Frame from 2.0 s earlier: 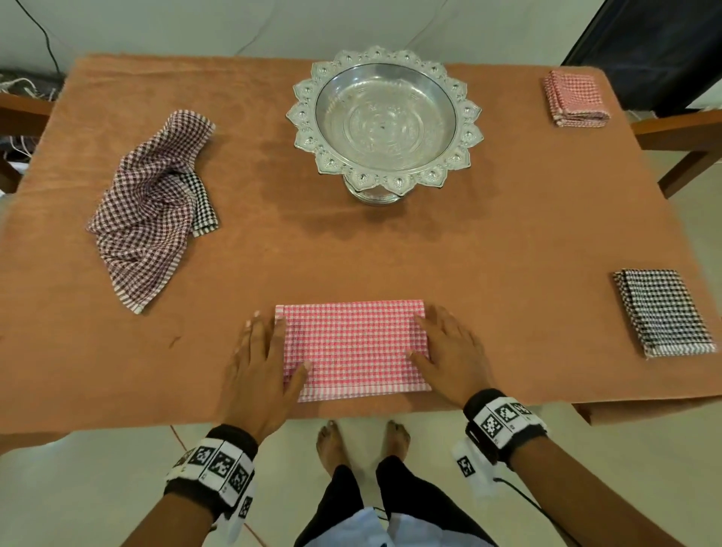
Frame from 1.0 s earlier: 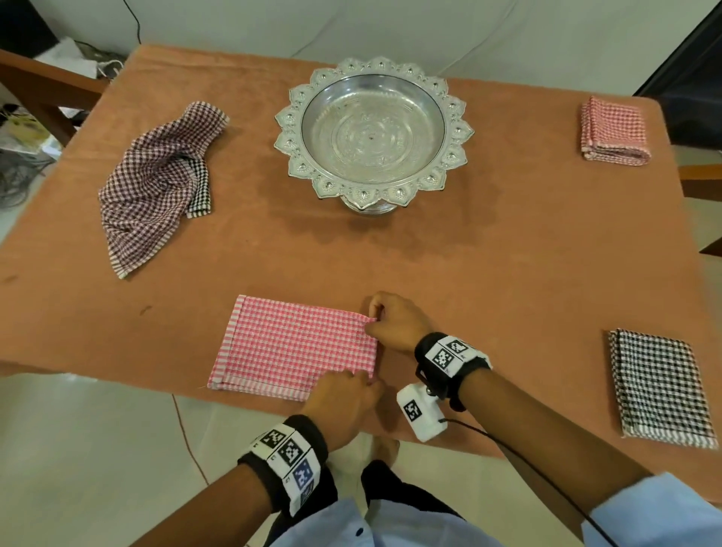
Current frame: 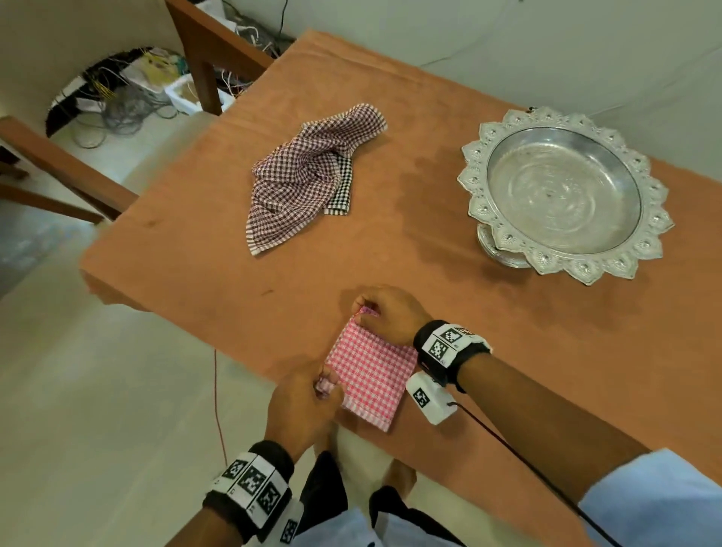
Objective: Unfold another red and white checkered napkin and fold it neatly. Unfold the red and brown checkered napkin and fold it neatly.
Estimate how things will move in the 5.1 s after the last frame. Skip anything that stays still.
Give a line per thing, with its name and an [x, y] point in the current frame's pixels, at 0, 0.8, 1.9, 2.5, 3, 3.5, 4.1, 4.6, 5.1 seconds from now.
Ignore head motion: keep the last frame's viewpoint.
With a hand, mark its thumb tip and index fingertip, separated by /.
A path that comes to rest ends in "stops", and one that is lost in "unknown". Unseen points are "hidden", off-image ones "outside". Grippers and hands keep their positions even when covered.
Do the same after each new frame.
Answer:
red and white checkered napkin: [368, 370] [372, 368] [390, 377] [471, 400] [463, 383] stops
red-brown checkered napkin: [298, 178] [298, 178] [298, 178] [298, 178] [298, 178] [298, 178] [302, 163] [247, 50] outside
black and white checkered napkin: [340, 189] [340, 189] [340, 189] [340, 189] [340, 189] [340, 189] [340, 189] [209, 52] outside
left hand: [339, 389]/[335, 391] [372, 390]/[358, 346] [366, 364]/[370, 336] [380, 388]/[401, 341] [378, 372]/[379, 344] [254, 246]/[259, 227] [248, 198]/[255, 203] outside outside
right hand: [356, 318]/[354, 315] [372, 330]/[368, 308] [409, 370]/[410, 360] [491, 397]/[495, 385] [508, 394]/[510, 396] [308, 254]/[313, 240] [268, 223]/[275, 207] [271, 30]/[266, 19] outside

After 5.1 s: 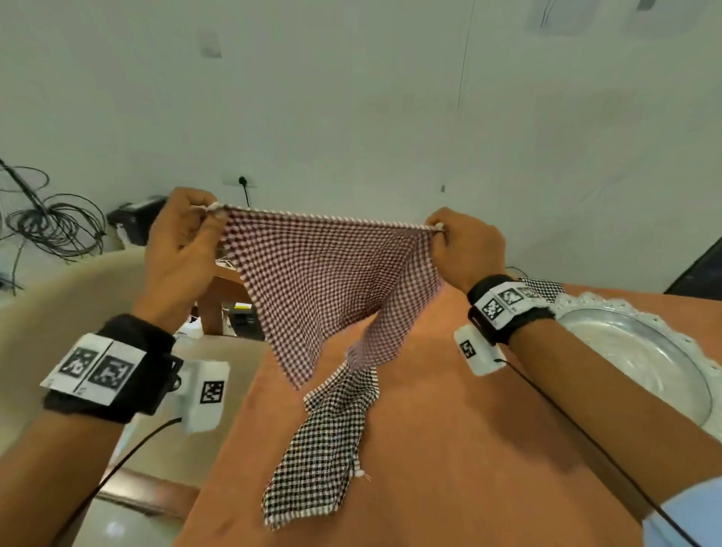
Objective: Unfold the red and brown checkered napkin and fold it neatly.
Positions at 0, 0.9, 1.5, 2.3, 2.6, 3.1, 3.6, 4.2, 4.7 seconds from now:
red-brown checkered napkin: [329, 282] [342, 512] outside [355, 530] [360, 538] outside [385, 494] [378, 482] [375, 501]
black and white checkered napkin: [322, 449] [322, 449] [322, 449] [330, 334] [366, 311] [398, 332] stops
left hand: [219, 211]/[221, 206] [153, 545]/[162, 546] [245, 498]/[247, 503] [268, 453]/[270, 445] [268, 446]/[270, 437] [249, 454]/[257, 445] [273, 396]/[277, 377] outside [306, 520]/[312, 492]
right hand: [438, 231]/[428, 229] outside [366, 445]/[359, 426] [369, 307]/[362, 305] [389, 332]/[381, 317] [441, 480]/[436, 458] [487, 424]/[494, 407] outside/[358, 504] [359, 515]/[366, 472]

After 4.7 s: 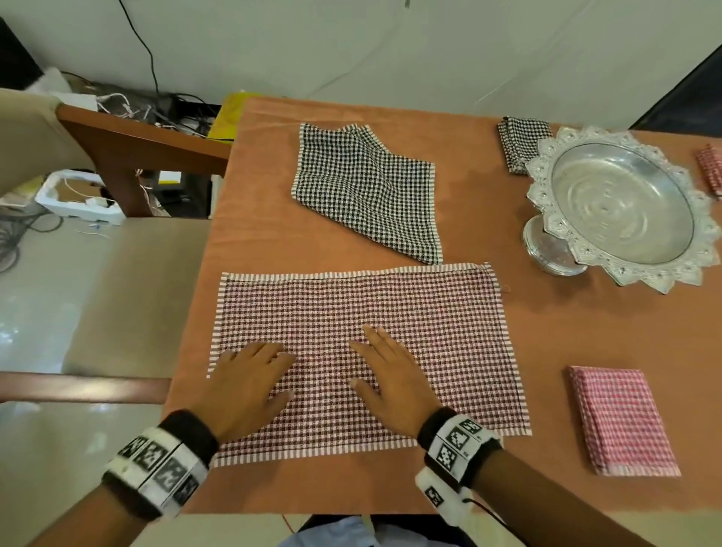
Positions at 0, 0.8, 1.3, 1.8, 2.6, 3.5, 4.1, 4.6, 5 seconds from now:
red-brown checkered napkin: [361, 361] [361, 361] [361, 361] [361, 361] [361, 361] [369, 356] [309, 373] [283, 384] [283, 387]
left hand: [297, 391]/[297, 364] [283, 324]/[272, 285] [327, 441]/[317, 402] [255, 448]/[231, 407] [533, 436]/[509, 413] [514, 420]/[504, 436] [289, 460]/[286, 490] [209, 456]/[208, 484] [203, 454]/[202, 480]
right hand: [351, 377]/[352, 339] [456, 297]/[471, 277] [350, 430]/[349, 386] [483, 432]/[480, 387] [486, 302]/[482, 274] [485, 270]/[475, 269] [295, 285]/[300, 291] [218, 288]/[227, 292] [218, 291]/[229, 300]

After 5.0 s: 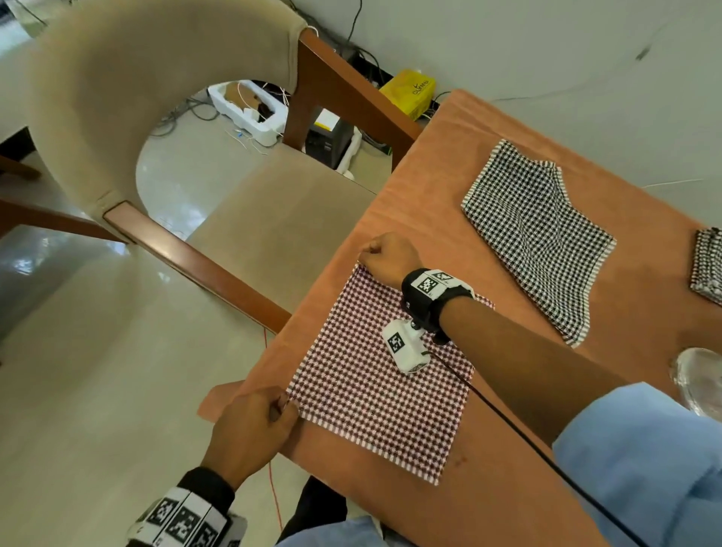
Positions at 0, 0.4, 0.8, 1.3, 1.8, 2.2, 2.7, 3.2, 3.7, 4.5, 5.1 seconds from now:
red-brown checkered napkin: [381, 377] [381, 374] [381, 363] [402, 355] [402, 355] [402, 355] [402, 355] [402, 355] [395, 356] [426, 327] [412, 341]
left hand: [297, 398]/[287, 419] [291, 394]/[279, 413] [305, 391]/[279, 389] [393, 339]/[410, 289] [386, 326]/[386, 262] [372, 396]/[368, 356] [330, 410]/[331, 360] [365, 297]/[375, 273] [368, 263]/[383, 256] [347, 292]/[372, 280] [324, 349]/[349, 341]
right hand: [365, 259]/[368, 272] [363, 254]/[357, 252] [371, 270]/[367, 247] [402, 325]/[413, 283] [466, 354]/[485, 319] [375, 400]/[387, 351] [425, 470]/[432, 421] [477, 349]/[491, 316] [477, 312]/[477, 299] [491, 357]/[488, 350] [460, 409]/[455, 401]

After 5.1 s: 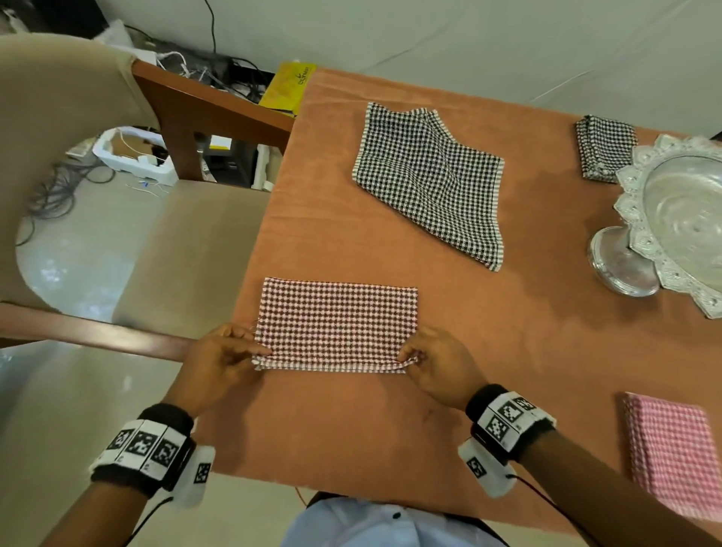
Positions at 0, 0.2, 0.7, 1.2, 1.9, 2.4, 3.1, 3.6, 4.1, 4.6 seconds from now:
red-brown checkered napkin: [336, 326] [338, 326] [338, 323] [338, 323] [338, 323] [338, 323] [344, 328] [365, 326] [429, 352] [392, 346]
left hand: [261, 366]/[274, 351] [259, 370]/[275, 353] [298, 344]/[305, 327] [330, 329]/[328, 291] [312, 341]/[300, 294] [311, 341]/[300, 291] [417, 372]/[422, 351] [426, 370]/[424, 352] [466, 408]/[472, 399] [363, 371]/[360, 351]
right hand: [408, 369]/[400, 364] [409, 372]/[402, 369] [371, 348]/[365, 327] [333, 327]/[344, 291] [336, 323]/[347, 287] [397, 322]/[416, 285] [400, 304]/[404, 294] [413, 300]/[418, 304] [481, 331]/[458, 317] [393, 309]/[391, 308]

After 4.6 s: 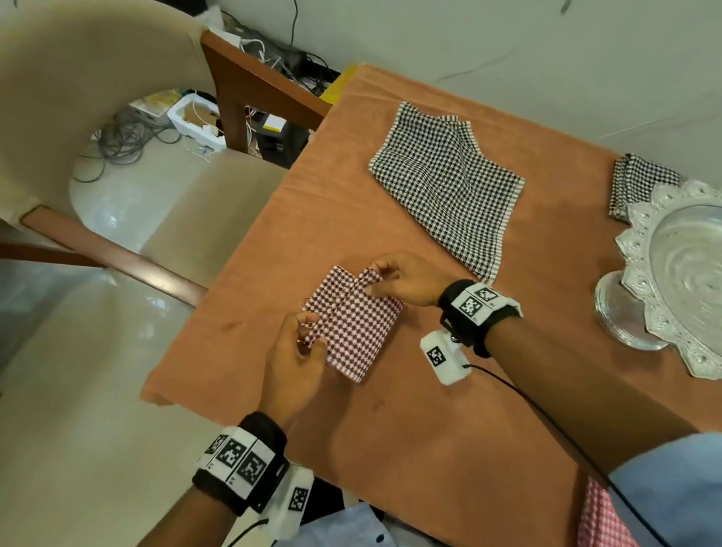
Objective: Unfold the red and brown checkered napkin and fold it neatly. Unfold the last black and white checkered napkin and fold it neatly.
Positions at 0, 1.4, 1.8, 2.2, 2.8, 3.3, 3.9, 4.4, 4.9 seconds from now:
red-brown checkered napkin: [351, 321] [337, 317] [337, 317] [339, 318] [281, 353] [290, 342] stops
black and white checkered napkin: [448, 186] [448, 186] [448, 186] [448, 186] [448, 186] [448, 186] [448, 186] [443, 185] [428, 149]
left hand: [321, 340]/[321, 319] [345, 348]/[327, 306] [334, 335]/[325, 294] [310, 321]/[315, 293] [251, 356]/[259, 329] [285, 381]/[287, 328] [296, 324]/[299, 297] [316, 288]/[341, 248] [351, 244]/[359, 222]
right hand: [366, 291]/[364, 289] [330, 322]/[327, 292] [351, 306]/[363, 265] [354, 331]/[375, 310] [287, 374]/[312, 331] [309, 395]/[322, 352] [400, 325]/[411, 306] [479, 252]/[485, 260] [466, 155]/[455, 155]

